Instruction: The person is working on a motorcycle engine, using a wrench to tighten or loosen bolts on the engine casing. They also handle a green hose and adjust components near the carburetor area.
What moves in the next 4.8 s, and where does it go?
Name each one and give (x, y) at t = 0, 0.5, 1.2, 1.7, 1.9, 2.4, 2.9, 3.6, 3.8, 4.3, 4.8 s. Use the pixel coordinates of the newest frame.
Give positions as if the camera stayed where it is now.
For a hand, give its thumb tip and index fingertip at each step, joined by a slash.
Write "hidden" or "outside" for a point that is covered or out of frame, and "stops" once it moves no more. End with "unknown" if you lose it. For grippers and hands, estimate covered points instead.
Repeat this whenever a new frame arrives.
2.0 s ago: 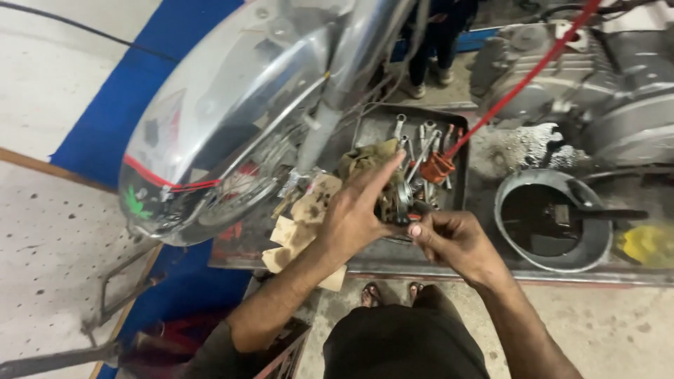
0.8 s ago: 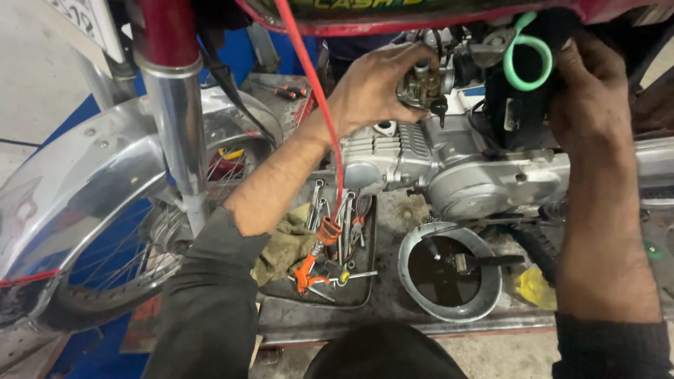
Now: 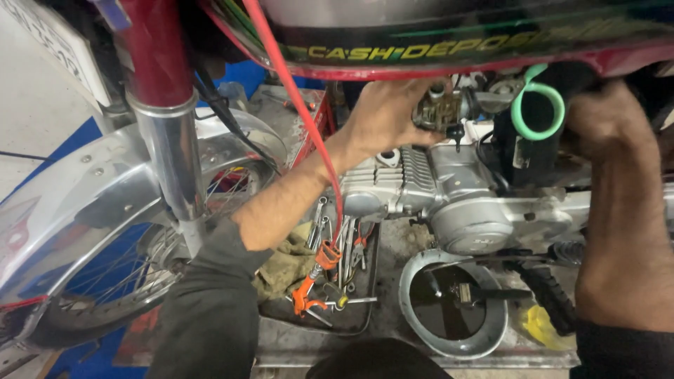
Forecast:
metal carburetor with intake pipe: (440, 109) (446, 111) (445, 110) (444, 108) (446, 109) (450, 116) (450, 104) (444, 105) (439, 107) (442, 107) (456, 116)
left hand: (445, 146)/(441, 85) (439, 138)/(441, 95) (452, 147)/(443, 94) (456, 152)/(445, 85) (462, 147)/(453, 79) (462, 149)/(464, 80) (465, 139)/(415, 119) (457, 143)/(447, 110) (453, 138)/(443, 106) (455, 144)/(419, 121) (459, 146)/(474, 68)
right hand: (540, 93)/(549, 102) (538, 93)/(546, 101) (544, 98)/(552, 105) (540, 98)/(545, 108) (548, 94)/(554, 108) (540, 92)/(543, 103) (544, 95)/(550, 100) (546, 102)/(556, 93) (550, 93)/(554, 94) (560, 108)/(556, 112) (561, 99)/(562, 116)

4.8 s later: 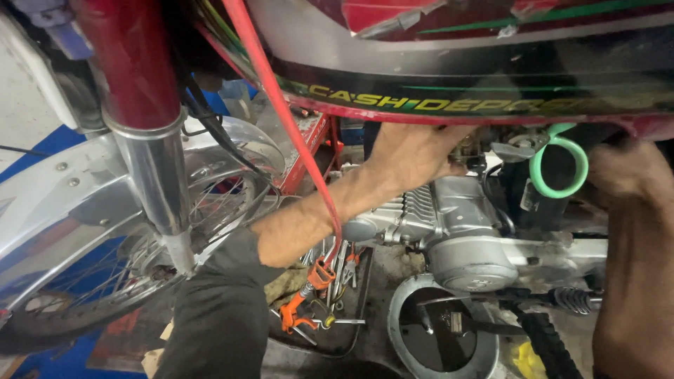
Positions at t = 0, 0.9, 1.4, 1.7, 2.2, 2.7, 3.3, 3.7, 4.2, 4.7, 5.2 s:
metal carburetor with intake pipe: (467, 147) (454, 149) (448, 144) (453, 145) (453, 146) (450, 174) stops
green fuel hose: (558, 164) (558, 164) (558, 164) (558, 164) (558, 164) (550, 170) (570, 180) (557, 187) (560, 181) stops
left hand: (466, 176)/(491, 101) (411, 175)/(401, 165) (405, 171)/(408, 158) (410, 179)/(407, 158) (405, 179)/(398, 146) (385, 264)/(387, 256) (472, 249)/(477, 252) (455, 225)/(440, 262) (458, 219)/(435, 249) (461, 233)/(444, 229) (457, 229)/(447, 222)
right hand: (575, 134)/(574, 151) (545, 125)/(558, 129) (547, 124)/(563, 121) (551, 122)/(571, 113) (582, 187)/(599, 191) (521, 192)/(533, 192) (498, 246)/(495, 227) (470, 244)/(476, 221) (463, 233)/(477, 217) (468, 224)/(476, 208) (470, 226)/(480, 216)

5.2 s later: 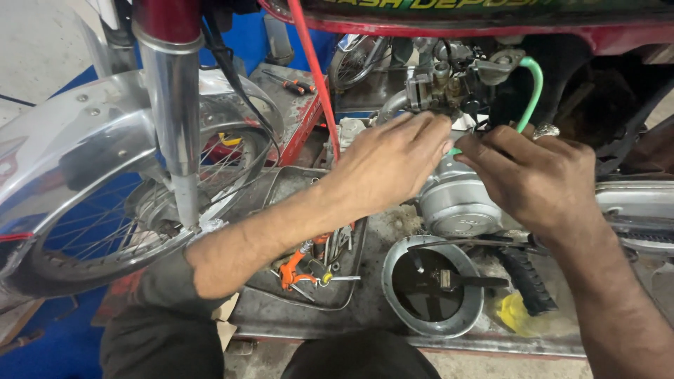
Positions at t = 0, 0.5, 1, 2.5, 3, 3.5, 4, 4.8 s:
green fuel hose: (533, 101) (534, 88) (537, 74) (520, 67) (517, 68) (521, 69) (516, 68) (510, 71)
left hand: (444, 145)/(436, 143) (438, 125)/(445, 135) (421, 109)/(428, 90) (466, 84)/(479, 74) (460, 93)/(464, 86) (452, 96)/(458, 87) (440, 112)/(436, 65) (445, 104)/(437, 71)
right hand: (456, 149)/(465, 140) (449, 115)/(454, 94) (464, 96)/(464, 95) (509, 91)/(506, 66) (500, 92)/(504, 78) (472, 81)/(505, 116) (479, 61)/(492, 103) (468, 61)/(475, 107)

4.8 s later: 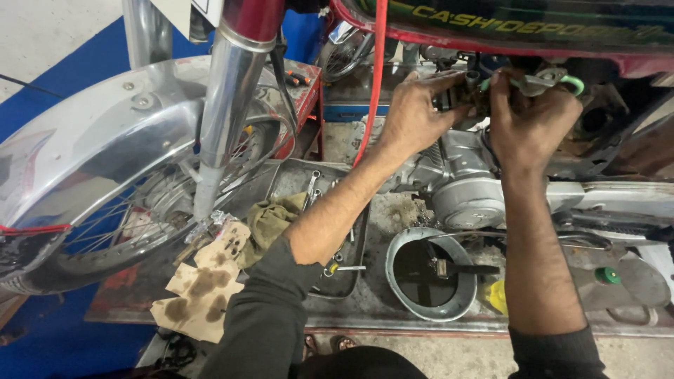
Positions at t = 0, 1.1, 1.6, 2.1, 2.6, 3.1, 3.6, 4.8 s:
left hand: (469, 107)/(464, 76) (390, 249)/(383, 259) (415, 255)/(415, 253) (458, 235)/(453, 229) (465, 234)/(460, 230) (460, 230)/(455, 229) (471, 233)/(468, 229) (470, 234)/(468, 229)
right hand: (500, 70)/(502, 112) (431, 210)/(426, 216) (423, 278)/(418, 277) (478, 284)/(467, 284) (480, 258)/(471, 261) (480, 241)/(481, 229) (479, 241)/(482, 231) (490, 245)/(484, 243)

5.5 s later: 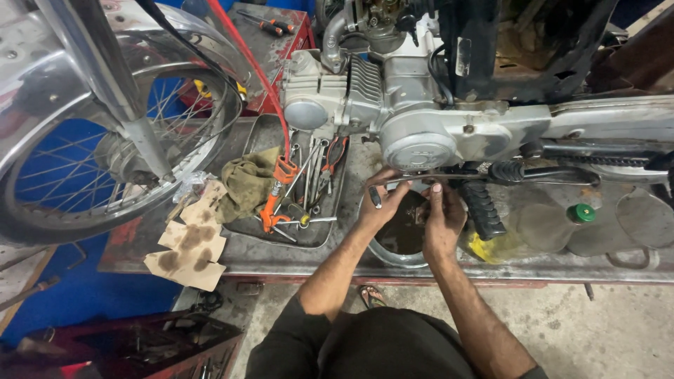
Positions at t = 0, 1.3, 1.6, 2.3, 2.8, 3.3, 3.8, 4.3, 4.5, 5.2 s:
olive cloth rag: (246, 183) (246, 183) (246, 183) (252, 177) (250, 181) (240, 169) stops
orange air blow gun on red hose: (274, 200) (274, 200) (274, 200) (274, 200) (274, 200) (272, 190) (249, 183) (255, 193) stops
steel wrench: hidden hidden hidden hidden hidden hidden hidden (296, 200) (295, 198) (343, 195)
left hand: (413, 177)/(412, 171) (415, 174)/(413, 170) (415, 177)/(412, 172) (246, 196)/(239, 179) (228, 180)/(228, 194) (257, 210)/(265, 204) (267, 192)/(272, 185) (287, 207)/(293, 201) (289, 211)/(292, 205) (339, 204)/(336, 217)
right hand: (439, 185)/(429, 189) (436, 189)/(427, 190) (434, 189)/(425, 189) (324, 205)/(322, 206) (308, 195)/(312, 194) (294, 209)/(304, 210) (305, 208)/(312, 204) (298, 208)/(299, 207) (301, 206)/(303, 206) (350, 183)/(348, 194)

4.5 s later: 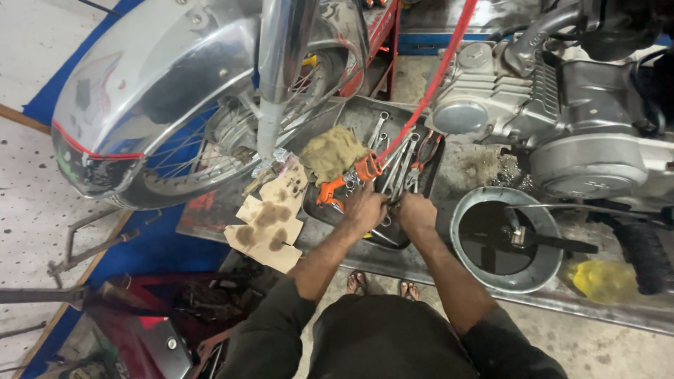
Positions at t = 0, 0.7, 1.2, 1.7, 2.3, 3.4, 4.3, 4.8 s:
steel wrench: (398, 196) (467, 206) (556, 215) (554, 214) (573, 257) (541, 251) (552, 263) (548, 268)
left hand: (386, 208)/(387, 201) (458, 214)/(446, 225) (564, 230)/(572, 193) (577, 224)/(576, 206) (561, 211)/(555, 208) (585, 205)/(583, 197) (583, 203)/(579, 194) (589, 202)/(582, 197)
right hand: (404, 206)/(404, 205) (485, 196)/(472, 206) (542, 229)/(540, 243) (540, 225)/(537, 234) (563, 244)/(555, 238) (555, 244)/(538, 262) (574, 250)/(545, 258) (572, 256)/(543, 260)

